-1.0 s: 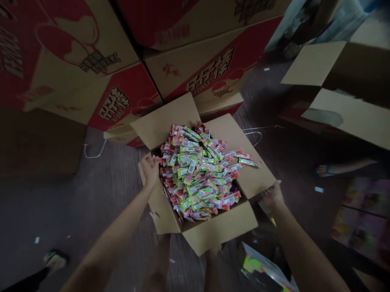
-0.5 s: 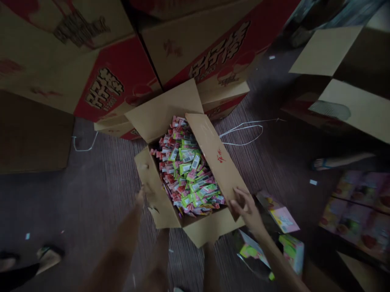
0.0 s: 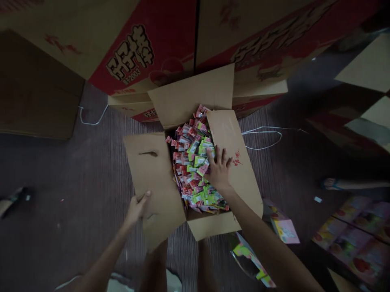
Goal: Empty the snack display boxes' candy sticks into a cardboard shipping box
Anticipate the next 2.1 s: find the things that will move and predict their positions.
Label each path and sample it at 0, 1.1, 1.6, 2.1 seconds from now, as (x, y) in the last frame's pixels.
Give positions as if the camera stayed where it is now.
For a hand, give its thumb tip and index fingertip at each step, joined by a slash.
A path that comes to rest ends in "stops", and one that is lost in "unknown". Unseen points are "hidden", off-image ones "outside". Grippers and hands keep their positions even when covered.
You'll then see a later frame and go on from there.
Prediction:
open cardboard shipping box: (196, 166) (204, 163) (207, 158) (209, 154)
pile of wrapped candy sticks: (195, 166) (203, 161) (211, 158) (212, 151)
left hand: (150, 192)/(151, 193) (177, 191)/(172, 180) (196, 187)/(179, 172) (207, 183)/(185, 166)
right hand: (204, 172)/(210, 150) (183, 166)/(187, 148) (189, 187)/(188, 181) (207, 193)/(204, 186)

